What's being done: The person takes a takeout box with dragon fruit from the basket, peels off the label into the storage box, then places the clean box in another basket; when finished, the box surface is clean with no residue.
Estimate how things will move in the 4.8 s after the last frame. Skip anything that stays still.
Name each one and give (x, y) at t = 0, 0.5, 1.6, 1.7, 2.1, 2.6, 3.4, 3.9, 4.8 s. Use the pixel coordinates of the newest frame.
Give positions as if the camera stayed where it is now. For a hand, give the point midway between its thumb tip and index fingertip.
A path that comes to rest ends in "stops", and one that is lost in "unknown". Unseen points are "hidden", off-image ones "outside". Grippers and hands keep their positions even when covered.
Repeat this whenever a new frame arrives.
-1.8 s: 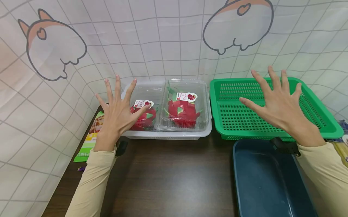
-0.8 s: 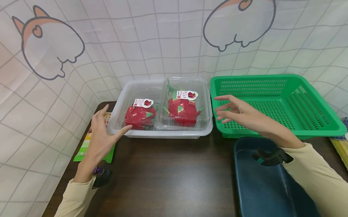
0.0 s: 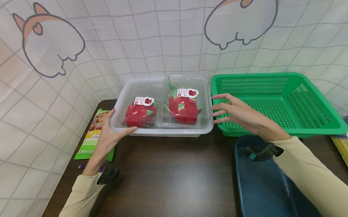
clear plastic box with dragon fruit: (185, 102) (185, 102) (183, 98) (182, 97) (181, 96) (182, 97) (195, 111) (192, 150) (188, 176)
white dragon fruit sticker label: (188, 93) (188, 93) (179, 87) (178, 86) (178, 85) (179, 85) (192, 91) (192, 136) (184, 173)
left hand: (124, 117) (124, 117) (125, 117) (125, 117) (124, 117) (124, 117) (124, 117) (115, 115) (150, 142)
right hand: (210, 102) (211, 95) (200, 90) (199, 88) (196, 87) (199, 86) (225, 89) (226, 120) (213, 143)

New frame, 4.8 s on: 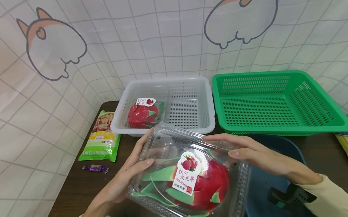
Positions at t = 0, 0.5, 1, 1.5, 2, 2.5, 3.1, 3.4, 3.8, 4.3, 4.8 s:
clear plastic box with dragon fruit: (190, 176) (185, 171) (184, 173) (186, 173) (187, 168) (186, 165) (186, 163) (186, 164) stops
white dragon fruit sticker label: (186, 173) (182, 163) (181, 165) (184, 161) (185, 157) (185, 155) stops
left hand: (152, 142) (147, 143) (148, 148) (154, 148) (156, 145) (156, 144) (156, 144) (155, 145) (155, 145) (150, 145) (163, 151)
right hand: (215, 142) (217, 137) (213, 148) (211, 146) (211, 142) (210, 139) (209, 137) (210, 136) (220, 134) (210, 138) (189, 139)

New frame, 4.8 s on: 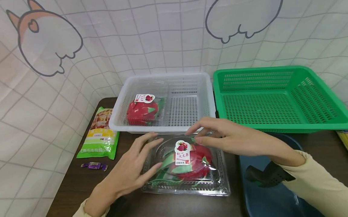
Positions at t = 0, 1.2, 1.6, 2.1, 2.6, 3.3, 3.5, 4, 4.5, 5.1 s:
white dragon fruit sticker label: (182, 153) (182, 153) (182, 156) (181, 154) (180, 158) (192, 167) (217, 161) (257, 169) (259, 175) (254, 178)
left hand: (162, 149) (173, 154) stops
right hand: (189, 137) (177, 145) (176, 144) (176, 144) (177, 150) (194, 162) (221, 157) (254, 162) (253, 168) (246, 168)

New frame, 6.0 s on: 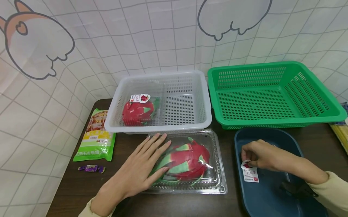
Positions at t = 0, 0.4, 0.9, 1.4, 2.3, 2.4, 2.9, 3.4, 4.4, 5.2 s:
clear plastic box with dragon fruit: (182, 162) (182, 162) (182, 162) (182, 162) (182, 162) (182, 162) (182, 162) (182, 162) (182, 166) (185, 155)
right hand: (242, 162) (243, 162) (241, 156) (243, 153) (215, 144) (213, 143) (210, 144) (208, 143) (208, 140) (220, 128)

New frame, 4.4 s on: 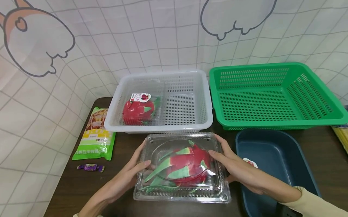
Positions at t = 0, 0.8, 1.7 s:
clear plastic box with dragon fruit: (182, 166) (185, 155) (194, 153)
left hand: (148, 146) (143, 133) (155, 120)
right hand: (208, 141) (221, 129) (219, 129)

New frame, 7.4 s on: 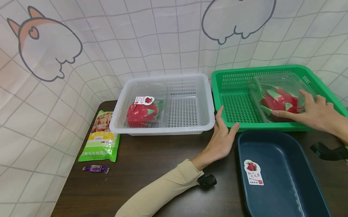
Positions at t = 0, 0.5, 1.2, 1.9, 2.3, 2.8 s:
right hand: (287, 100) (290, 98) (257, 99) (213, 114) (195, 107) (177, 109)

